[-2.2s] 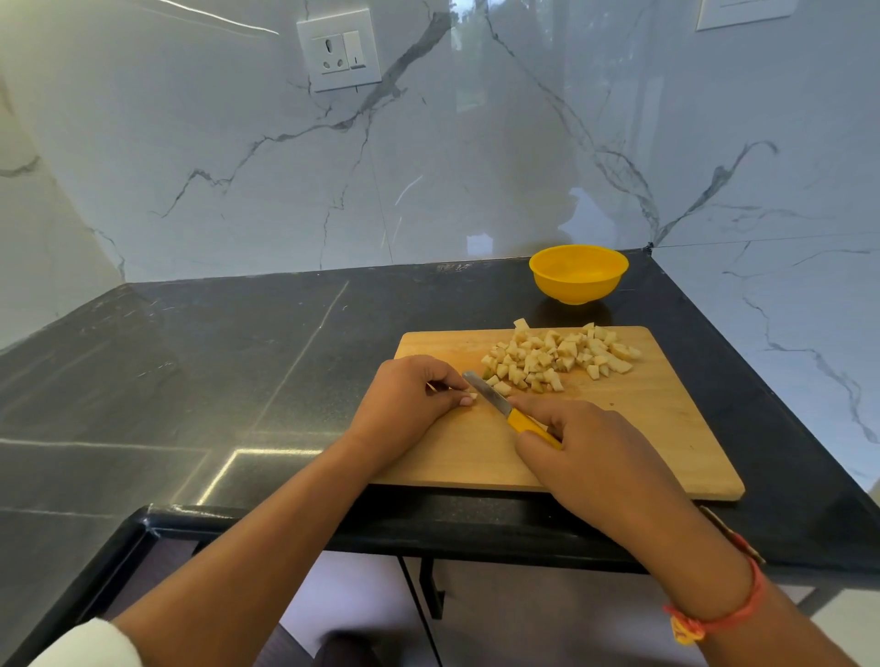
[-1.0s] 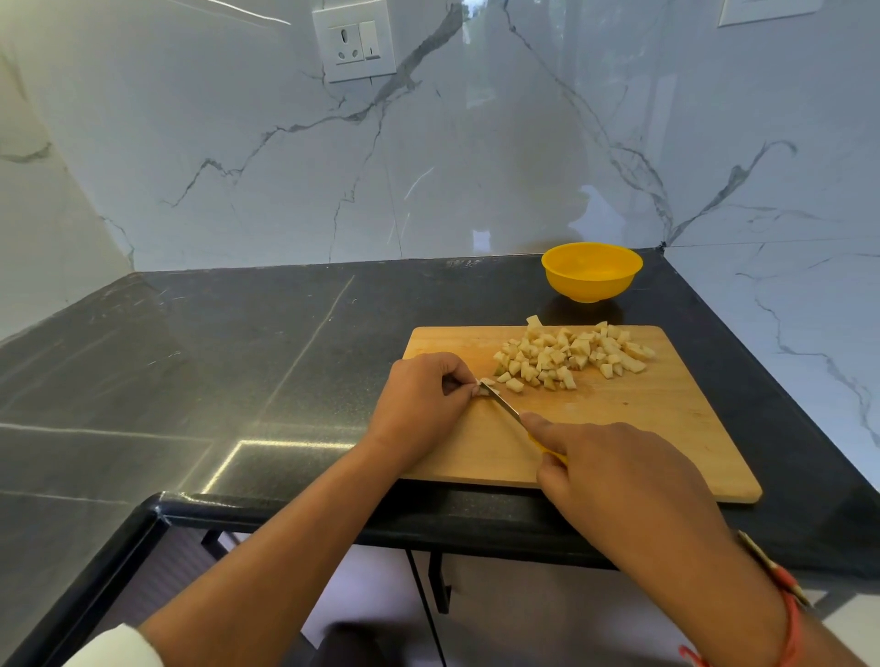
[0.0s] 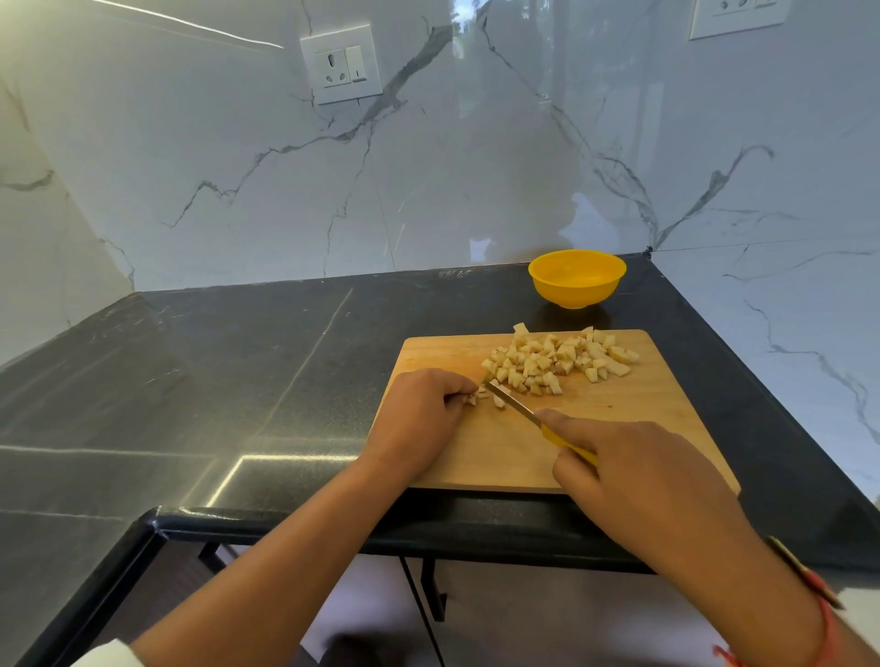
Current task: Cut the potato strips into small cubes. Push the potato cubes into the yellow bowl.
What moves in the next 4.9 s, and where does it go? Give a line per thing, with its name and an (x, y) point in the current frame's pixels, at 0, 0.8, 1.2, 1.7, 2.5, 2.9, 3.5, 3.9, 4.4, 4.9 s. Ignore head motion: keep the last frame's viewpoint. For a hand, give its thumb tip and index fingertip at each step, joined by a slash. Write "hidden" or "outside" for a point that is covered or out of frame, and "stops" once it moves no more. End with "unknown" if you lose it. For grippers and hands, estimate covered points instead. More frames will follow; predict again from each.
yellow-handled knife: (540, 425) (559, 398) (562, 395) (626, 368) (624, 318) (623, 309) (633, 258) (658, 267) (649, 260) (626, 246)
wooden cutting board: (543, 408) (543, 408) (543, 408) (543, 408) (506, 356) (498, 366) (485, 313) (500, 304) (495, 313) (493, 317)
pile of potato cubes: (550, 362) (550, 362) (550, 362) (550, 362) (531, 339) (516, 343) (504, 294) (518, 281) (515, 298) (507, 305)
left hand: (461, 387)/(477, 378) (484, 405)/(479, 372) (508, 385)/(504, 373) (439, 380)/(424, 366) (396, 346)/(396, 347) (373, 347)/(383, 365) (353, 287)/(374, 299) (373, 275)/(390, 294) (377, 277)/(391, 299) (376, 279)/(388, 301)
right hand: (555, 435)/(527, 381) (565, 415)/(555, 365) (572, 413)/(560, 362) (644, 381)/(649, 379) (642, 335)/(636, 353) (641, 321)/(627, 338) (667, 259)/(646, 252) (698, 270)/(674, 259) (681, 257)/(664, 254) (651, 241)/(638, 244)

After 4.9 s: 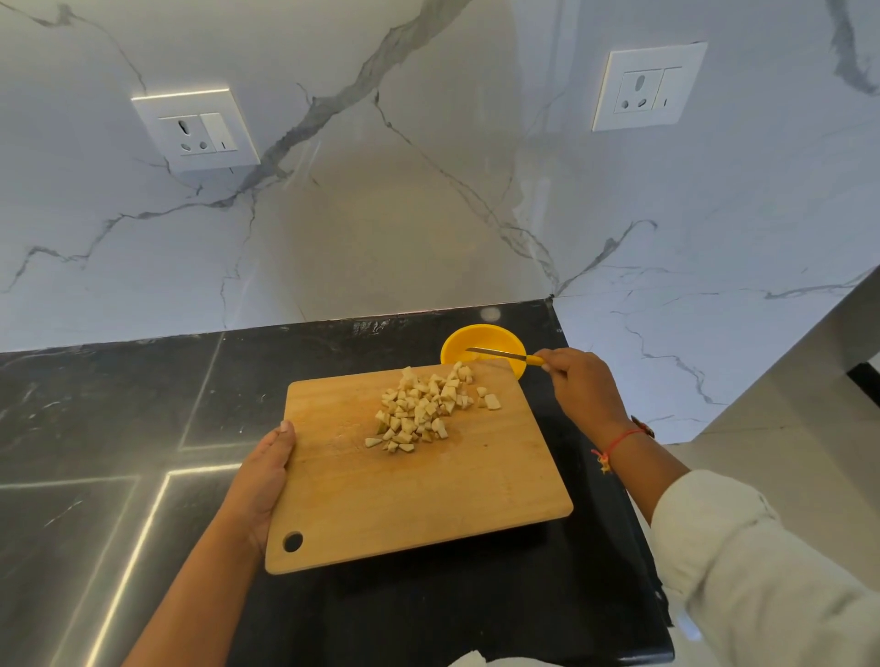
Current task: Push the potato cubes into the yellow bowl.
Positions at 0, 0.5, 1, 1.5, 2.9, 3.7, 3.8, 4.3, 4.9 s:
yellow-handled knife: (527, 359) (528, 385) (523, 363) (514, 383) (511, 374) (529, 383) (532, 376) (527, 347) (525, 355)
wooden cutting board: (410, 461) (405, 436) (412, 455) (415, 447) (429, 444) (432, 439) (433, 440) (436, 441) (441, 439)
pile of potato cubes: (424, 406) (418, 387) (420, 403) (421, 397) (432, 402) (436, 393) (437, 393) (437, 396) (443, 397)
left hand: (291, 424)/(306, 433) (290, 409)/(308, 418) (292, 419)/(310, 427) (298, 411)/(315, 420) (313, 400)/(330, 412) (320, 393)/(334, 404) (321, 392)/(335, 404) (324, 394)/(340, 406) (334, 386)/(349, 399)
right hand: (547, 361)/(537, 355) (551, 385)/(537, 376) (544, 363)/(533, 358) (537, 383)/(526, 369) (534, 379)/(524, 365) (555, 384)/(545, 373) (555, 378)/(546, 368) (547, 351)/(537, 344) (545, 355)/(536, 348)

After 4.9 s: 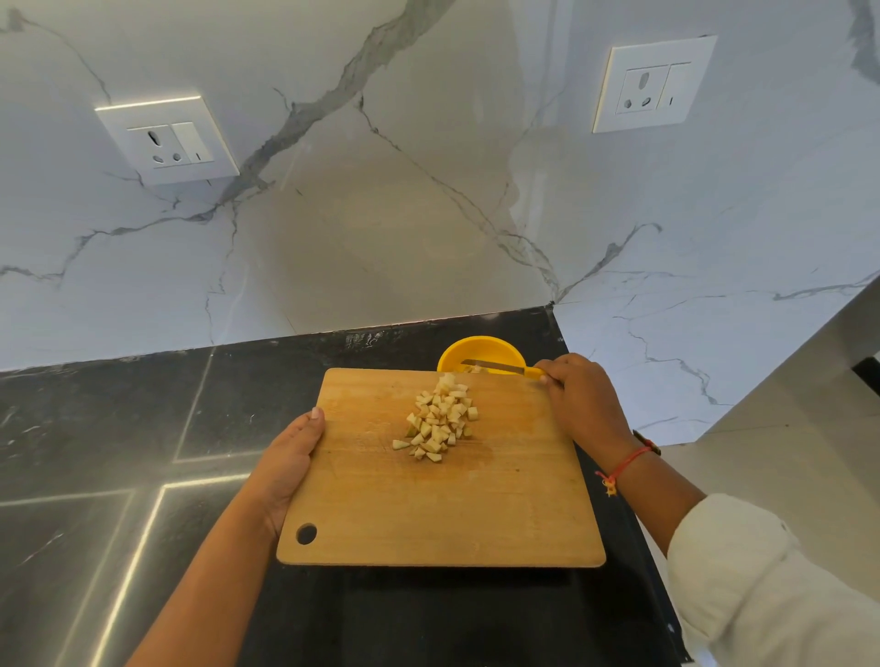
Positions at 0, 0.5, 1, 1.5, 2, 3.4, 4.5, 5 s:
yellow-handled knife: (525, 371) (501, 391) (516, 369) (515, 390) (517, 361) (517, 379) (528, 376) (509, 384)
left hand: (323, 411)/(340, 422) (329, 407)/(345, 419) (336, 405)/(352, 417) (334, 402)/(350, 413) (333, 405)/(351, 417) (333, 398)/(350, 409) (335, 405)/(350, 416) (341, 403)/(356, 414)
right hand: (547, 372)/(537, 364) (523, 391)/(513, 375) (536, 368)/(529, 359) (536, 392)/(528, 378) (538, 364)/(529, 355) (540, 385)/(531, 372) (549, 378)/(538, 371) (530, 386)/(519, 373)

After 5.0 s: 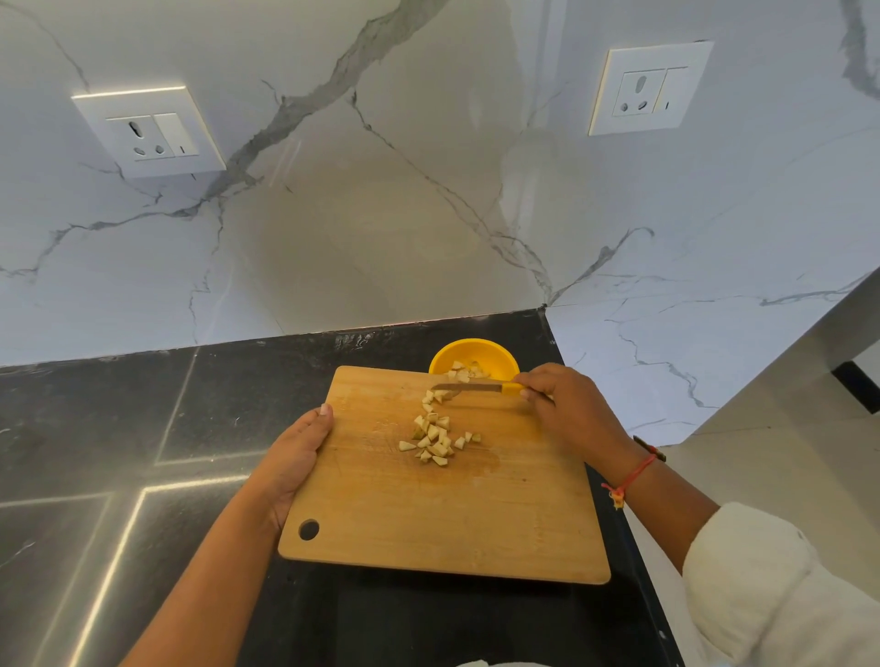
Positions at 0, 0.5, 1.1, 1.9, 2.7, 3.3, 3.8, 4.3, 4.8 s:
yellow-handled knife: (502, 388) (510, 380) (511, 385) (494, 432) (512, 374) (501, 441) (512, 403) (494, 387) (500, 416)
wooden cutting board: (444, 466) (452, 473) (453, 466) (457, 451) (462, 468) (464, 455) (469, 469) stops
pile of potato cubes: (437, 430) (445, 441) (444, 437) (446, 421) (474, 371) stops
left hand: (330, 406)/(346, 418) (339, 406)/(356, 417) (341, 402)/(358, 414) (343, 393)/(359, 405) (354, 402)/(369, 414) (350, 392)/(366, 404) (357, 400)/(372, 413) stops
right hand: (523, 390)/(512, 377) (530, 381)/(520, 373) (530, 384)/(520, 375) (516, 429)/(502, 417) (533, 375)/(522, 369) (525, 438)/(511, 424) (534, 402)/(525, 391) (515, 388)/(505, 376) (521, 414)/(512, 400)

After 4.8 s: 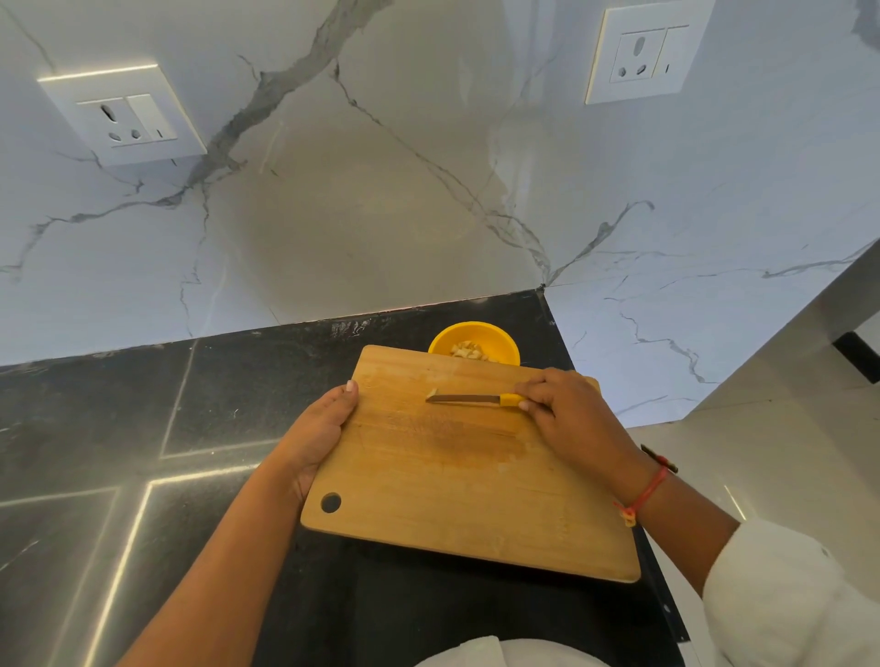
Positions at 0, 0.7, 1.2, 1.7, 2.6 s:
yellow-handled knife: (500, 399) (514, 358) (464, 482) (457, 508) (454, 515)
wooden cutting board: (472, 455) (452, 469) (410, 545) (399, 556) (407, 555)
left hand: (355, 386)/(371, 400) (334, 405)/(353, 418) (272, 506)/(292, 506) (268, 530)/(281, 529) (368, 573)/(337, 511)
right hand: (522, 397)/(512, 383) (532, 365)/(524, 355) (490, 492)/(475, 473) (481, 516)/(468, 498) (476, 527)/(470, 503)

